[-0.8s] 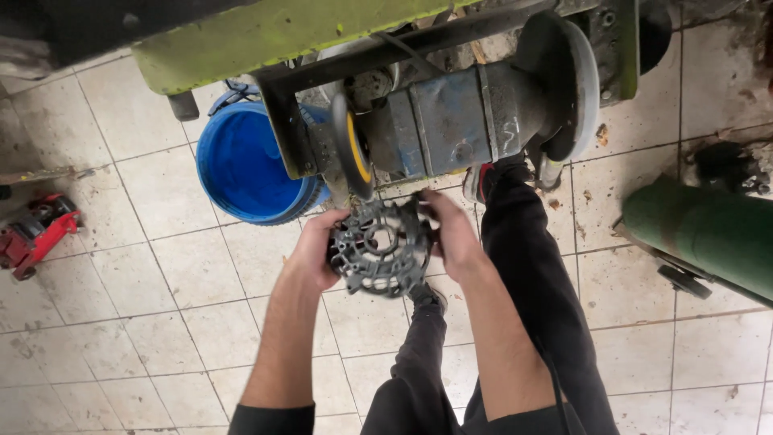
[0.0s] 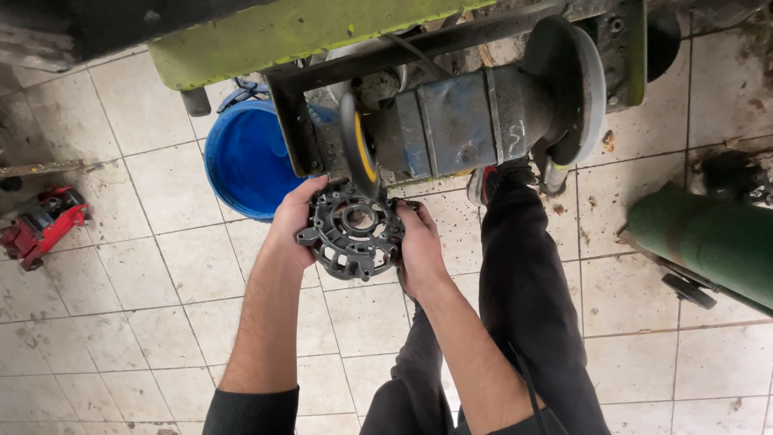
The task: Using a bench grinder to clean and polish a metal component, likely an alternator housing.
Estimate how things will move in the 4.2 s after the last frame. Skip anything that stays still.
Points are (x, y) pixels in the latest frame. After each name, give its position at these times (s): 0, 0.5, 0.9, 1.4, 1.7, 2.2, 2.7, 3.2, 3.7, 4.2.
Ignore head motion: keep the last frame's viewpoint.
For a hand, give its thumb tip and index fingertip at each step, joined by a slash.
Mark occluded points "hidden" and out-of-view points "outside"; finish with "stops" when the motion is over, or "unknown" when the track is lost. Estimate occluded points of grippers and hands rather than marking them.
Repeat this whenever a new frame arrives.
metal alternator housing: (353, 230) (350, 228) (349, 226) (349, 224) (354, 222) (359, 221) (366, 238) (370, 250) (363, 232) (350, 228)
left hand: (322, 176)/(344, 180) (322, 175)/(344, 181) (325, 171)/(348, 179) (328, 170)/(348, 180) (332, 167)/(352, 179) (336, 170)/(356, 181) (332, 199)/(357, 205) (325, 224)/(345, 223) (312, 203)/(334, 201) (305, 200)/(323, 202)

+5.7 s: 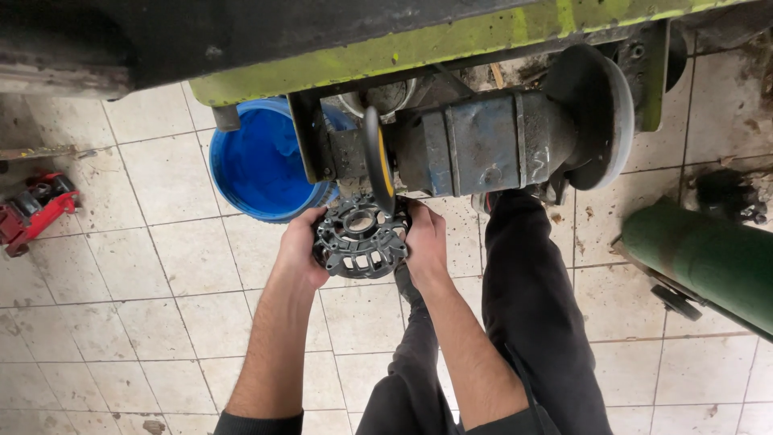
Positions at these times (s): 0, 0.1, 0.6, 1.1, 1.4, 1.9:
metal alternator housing: (361, 237) (360, 237) (358, 239) (360, 240) (355, 238) (360, 255)
left hand: (321, 209)/(339, 210) (320, 208)/(337, 211) (319, 210)/(337, 210) (321, 203)/(336, 208) (316, 208)/(332, 211) (311, 225)/(323, 212)
right hand: (415, 204)/(391, 206) (415, 203)/(391, 206) (414, 208)/(389, 208) (418, 208)/(396, 204) (415, 210)/(391, 204) (395, 236)/(392, 221)

